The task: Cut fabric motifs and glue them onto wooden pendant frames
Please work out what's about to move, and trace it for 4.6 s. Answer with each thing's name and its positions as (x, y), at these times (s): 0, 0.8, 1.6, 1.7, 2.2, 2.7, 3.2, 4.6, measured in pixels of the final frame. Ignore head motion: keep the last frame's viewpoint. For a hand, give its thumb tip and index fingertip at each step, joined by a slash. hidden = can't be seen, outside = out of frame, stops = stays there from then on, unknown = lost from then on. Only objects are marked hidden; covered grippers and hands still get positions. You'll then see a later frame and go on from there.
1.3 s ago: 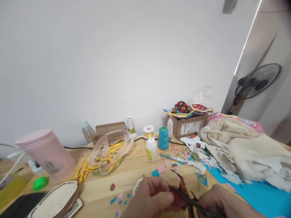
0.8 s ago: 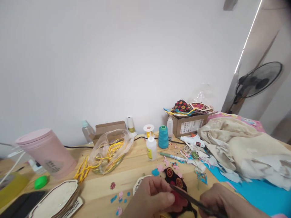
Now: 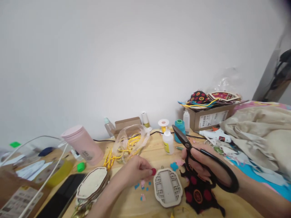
black scissors: (193, 151) (209, 143) (199, 156) (197, 159) (199, 161) (202, 157) (202, 158) hidden
red round fabric motif: (153, 172) (151, 168) (154, 167) (163, 169) (187, 173) (186, 166) (185, 164) (175, 166)
left hand: (156, 170)/(152, 181) (148, 168)/(153, 164) (156, 165)/(155, 170) (162, 167)/(163, 173) (184, 173)/(185, 171) (191, 170)/(189, 171) (188, 167)/(189, 164) (177, 164)/(180, 165)
right hand: (190, 149)/(184, 161) (210, 145)/(195, 141) (191, 165)/(186, 159) (187, 168)/(185, 159) (189, 174)/(187, 162) (189, 166)/(189, 155) (188, 165)/(190, 156) unknown

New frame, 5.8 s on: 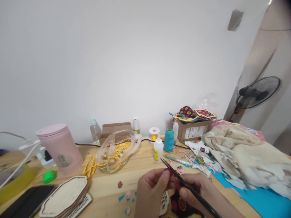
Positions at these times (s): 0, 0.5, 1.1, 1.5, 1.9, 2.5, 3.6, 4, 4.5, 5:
black scissors: (186, 184) (188, 186) (192, 188) (188, 186) (188, 187) (191, 188) (191, 189) (190, 188) (200, 181) (191, 175)
red round fabric motif: (169, 172) (171, 175) (173, 176) (171, 174) (170, 173) (172, 175) (174, 175) (173, 175) (178, 183) (178, 184)
left hand: (171, 169)/(174, 174) (174, 173)/(175, 176) (175, 174)/(177, 178) (174, 172)/(175, 176) (173, 172)/(175, 175) (175, 174)/(175, 178) (176, 174)/(176, 176) (176, 174)/(177, 179) (181, 180)/(182, 186) (182, 185)/(181, 185)

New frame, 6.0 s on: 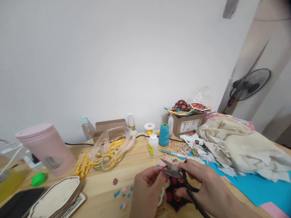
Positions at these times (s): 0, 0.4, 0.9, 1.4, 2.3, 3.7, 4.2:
black scissors: (184, 177) (182, 178) (182, 178) (193, 169) (186, 164) (187, 177) (188, 177)
left hand: (168, 169)/(171, 171) (168, 169)/(171, 168) (169, 168)/(170, 167) (173, 173)/(172, 169) (173, 174)/(174, 169) (170, 172)/(173, 171) (170, 172)/(173, 172)
right hand: (176, 190)/(178, 178) (177, 189)/(175, 174) (177, 189)/(180, 184) (179, 174)/(182, 170) (172, 166)/(172, 158) (183, 190)/(183, 180) (183, 186)/(191, 185)

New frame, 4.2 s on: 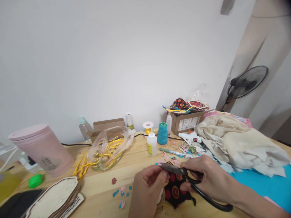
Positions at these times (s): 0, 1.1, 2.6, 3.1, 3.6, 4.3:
black scissors: (186, 175) (179, 162) (182, 174) (186, 176) (187, 169) (189, 161)
red round fabric motif: (165, 171) (164, 166) (161, 166) (165, 174) (166, 176) (149, 164)
left hand: (168, 171)/(171, 170) (169, 168)/(170, 164) (165, 166)/(166, 165) (169, 172)/(172, 173) (174, 176)/(178, 172) (151, 165)/(152, 177)
right hand: (181, 183)/(189, 182) (166, 167)/(167, 159) (173, 181)/(175, 183) (185, 197)/(180, 178) unknown

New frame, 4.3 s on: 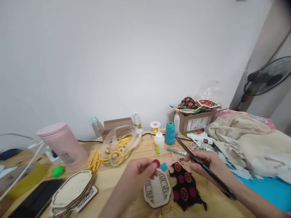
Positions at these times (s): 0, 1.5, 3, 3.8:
black fabric with red and orange motifs: (185, 188) (192, 176) (194, 182) (177, 178)
red round fabric motif: (156, 163) (134, 169) stops
left hand: (159, 164)/(159, 176) (169, 172)/(170, 172) (191, 175)/(192, 178) (184, 169)/(182, 169)
right hand: (186, 164)/(187, 167) (195, 172)/(194, 166) (190, 171)/(190, 161) (197, 175)/(183, 162)

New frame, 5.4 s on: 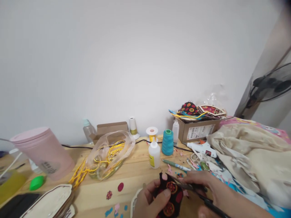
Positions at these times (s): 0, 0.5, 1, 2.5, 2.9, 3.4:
black scissors: (193, 189) (208, 206) (205, 208) (207, 213) stops
black fabric with red and orange motifs: (170, 197) hidden hidden (172, 210) stops
right hand: outside/(184, 181) outside outside outside outside outside

